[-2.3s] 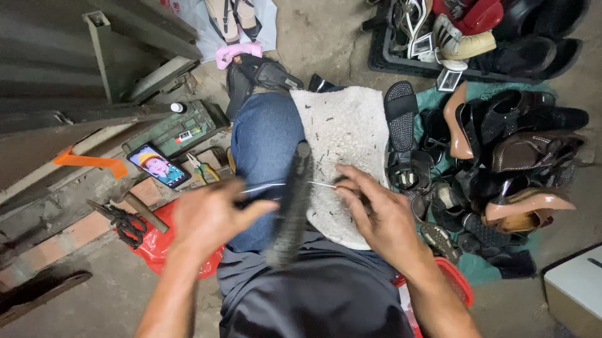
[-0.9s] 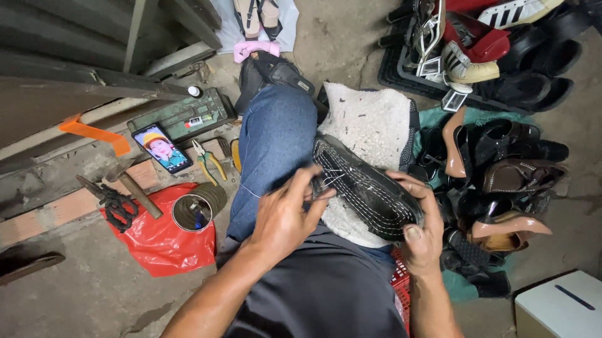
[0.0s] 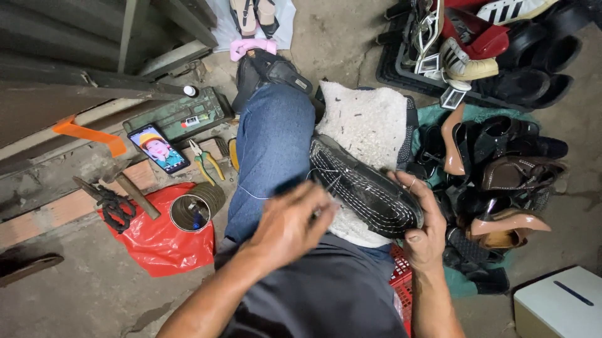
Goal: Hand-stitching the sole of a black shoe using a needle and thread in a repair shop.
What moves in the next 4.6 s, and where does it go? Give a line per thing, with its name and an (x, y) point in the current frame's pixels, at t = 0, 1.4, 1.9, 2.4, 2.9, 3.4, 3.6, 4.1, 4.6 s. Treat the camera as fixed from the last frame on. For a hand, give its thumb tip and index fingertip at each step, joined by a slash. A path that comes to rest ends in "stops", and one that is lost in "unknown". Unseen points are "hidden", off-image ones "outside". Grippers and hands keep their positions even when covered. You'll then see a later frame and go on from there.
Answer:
black shoe sole with white stitching: (367, 187) (365, 187) (360, 191) (359, 194) (361, 193) (359, 194) (362, 193) (383, 183) (384, 184)
stitching awl needle: (318, 212) (230, 204) (287, 216) (337, 227) (339, 227) (335, 223) (334, 220) (328, 186) (336, 189)
white thread: (325, 182) (294, 184) (270, 172) (293, 184) (291, 183) (288, 180) stops
left hand: (332, 211)/(326, 214) (250, 202)/(259, 195) (298, 197)/(304, 199) (323, 222)/(340, 194) (324, 224)/(341, 194) (322, 219)/(341, 194) (325, 215)/(345, 194) (319, 208)/(339, 186) (328, 208)/(355, 189)
right hand: (412, 241)/(402, 175) (419, 248)/(393, 185) (401, 252)/(380, 199) (457, 182)/(458, 200) (394, 263)/(391, 192) (380, 258)/(381, 234) (377, 260)/(379, 222) (406, 196)/(401, 193) (411, 195)/(406, 195)

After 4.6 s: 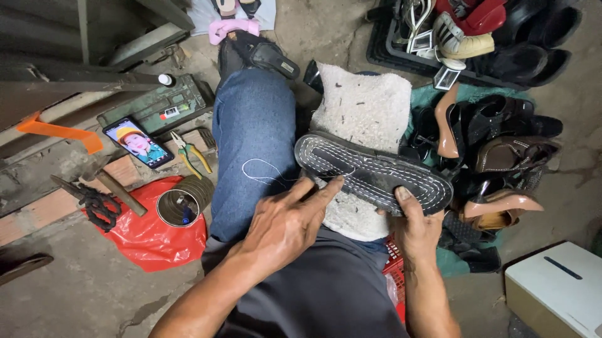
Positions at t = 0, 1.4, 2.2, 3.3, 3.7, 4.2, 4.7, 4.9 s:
black shoe sole with white stitching: (373, 175) (344, 183) (321, 191) (317, 193) (309, 195) (339, 192) (351, 184) (350, 184)
stitching awl needle: (322, 184) (309, 177) (297, 178) (303, 180) (251, 193) (295, 186) (277, 194) (288, 196)
white thread: (271, 173) (265, 163) (263, 159) (277, 157) (277, 180) (287, 178) (290, 181) (284, 180)
left hand: (315, 205)/(342, 183) (309, 196)/(331, 174) (270, 193)/(294, 178) (309, 192)/(300, 186) (285, 217)/(239, 204) (334, 213)/(285, 185) (300, 208)/(267, 207) (304, 204)/(295, 196)
right hand: (402, 186)/(397, 186) (351, 218)/(364, 189) (413, 180)/(432, 170) (338, 197)/(332, 174) (358, 207)/(374, 224) (443, 223)/(419, 251) (393, 211)/(376, 179) (390, 208)/(370, 190)

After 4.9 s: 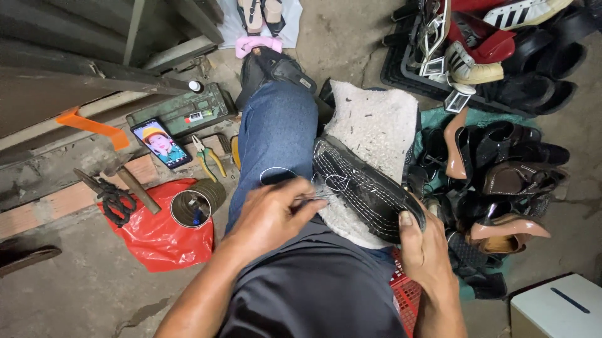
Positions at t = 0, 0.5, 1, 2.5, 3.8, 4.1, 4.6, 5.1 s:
black shoe sole with white stitching: (368, 190) (368, 192) (366, 191) (362, 196) (367, 193) (383, 188) stops
stitching awl needle: (309, 197) (355, 244) (339, 196) hidden (345, 224) (335, 189) stops
white thread: (306, 182) (295, 181) (291, 175) (290, 189) (282, 182) (271, 177) (284, 179) (283, 180)
left hand: (324, 206)/(314, 198) (354, 225)/(337, 232) (339, 190)/(333, 180) (326, 228)/(343, 197) (334, 219)/(348, 189) (314, 210)/(330, 191) (332, 214)/(355, 195) (327, 215)/(353, 196)
right hand: (407, 214)/(386, 198) (401, 212)/(381, 203) (401, 218)/(407, 239) (455, 198)/(456, 211) (371, 240)/(373, 226) (408, 204)/(405, 206) (409, 202)/(409, 200) (400, 205)/(399, 205)

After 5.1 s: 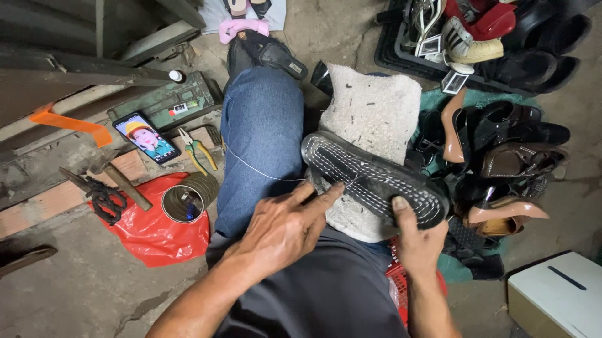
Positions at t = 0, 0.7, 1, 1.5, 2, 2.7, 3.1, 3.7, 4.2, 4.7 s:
black shoe sole with white stitching: (374, 179) (350, 184) (339, 188) (324, 191) (323, 191) (334, 192) (329, 193) (295, 193) (333, 196) (356, 185)
stitching awl needle: (324, 187) (321, 180) (305, 175) (308, 182) (312, 180) hidden hidden (242, 193) (296, 191) (289, 195)
white thread: (267, 176) (251, 159) (245, 158) (249, 155) (255, 155) (262, 160) (251, 157) (265, 181) (267, 172) (277, 176)
left hand: (315, 211)/(342, 189) (318, 196)/(342, 170) (301, 192)/(320, 172) (304, 183)/(309, 189) (305, 182)/(306, 186) (315, 184)/(315, 189) (297, 191)/(303, 192) (271, 209)/(240, 184) (326, 220)/(287, 182) (294, 204)/(279, 193)
right hand: (393, 196)/(392, 196) (357, 217)/(372, 195) (396, 234)/(371, 221) (347, 195)/(344, 190) (340, 203)/(339, 192) (353, 192)/(345, 176) (350, 201)/(343, 177) (353, 206)/(355, 172) (434, 249)/(429, 269) (385, 212)/(377, 177)

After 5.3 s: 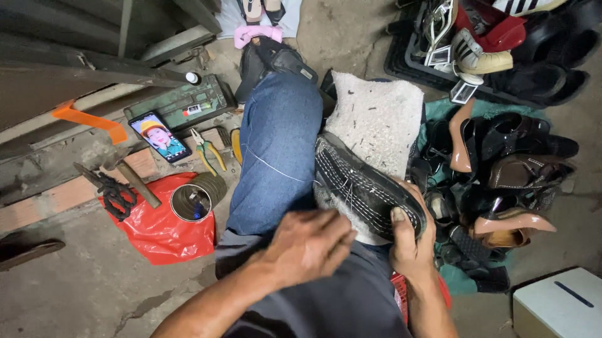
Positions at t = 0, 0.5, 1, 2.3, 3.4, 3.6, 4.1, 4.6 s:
stitching awl needle: (313, 193) (324, 190) (329, 206) (327, 207) (340, 240) (341, 237) (351, 226) (347, 193)
white thread: (296, 178) (333, 183) (292, 177) (326, 184) (287, 186) (285, 184) (283, 183) (285, 179)
left hand: (347, 234)/(341, 239) (331, 179)/(315, 181) (319, 205)/(335, 196) (318, 200)/(320, 169) (331, 235)/(351, 205) (330, 232)/(350, 204) (332, 219)/(353, 200) (333, 214)/(355, 196)
right hand: (398, 211)/(387, 183) (390, 217)/(388, 227) (392, 216)/(407, 239) (392, 216)/(391, 228) (394, 268)/(393, 196) (384, 268)/(396, 200) (376, 231)/(370, 222) (409, 200)/(408, 201)

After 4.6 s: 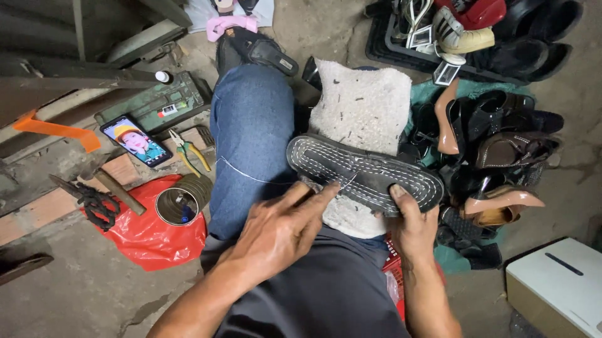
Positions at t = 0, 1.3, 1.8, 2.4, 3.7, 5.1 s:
black shoe sole with white stitching: (365, 176) (342, 182) (314, 192) (314, 195) (311, 197) (348, 187)
stitching awl needle: (327, 191) (315, 183) (299, 186) hidden (263, 207) (312, 206)
white thread: (262, 180) (240, 164) (323, 181) (247, 162) (269, 185) (265, 181)
left hand: (314, 214)/(336, 193) (310, 203)/(336, 175) (290, 191)/(294, 187) (293, 192)/(291, 199) (277, 206)/(281, 194) (317, 197)/(303, 197)
right hand: (395, 190)/(394, 191) (352, 211)/(364, 186) (422, 180)/(426, 195) (370, 228)/(356, 227) (364, 276)/(364, 260) (372, 213)/(367, 177)

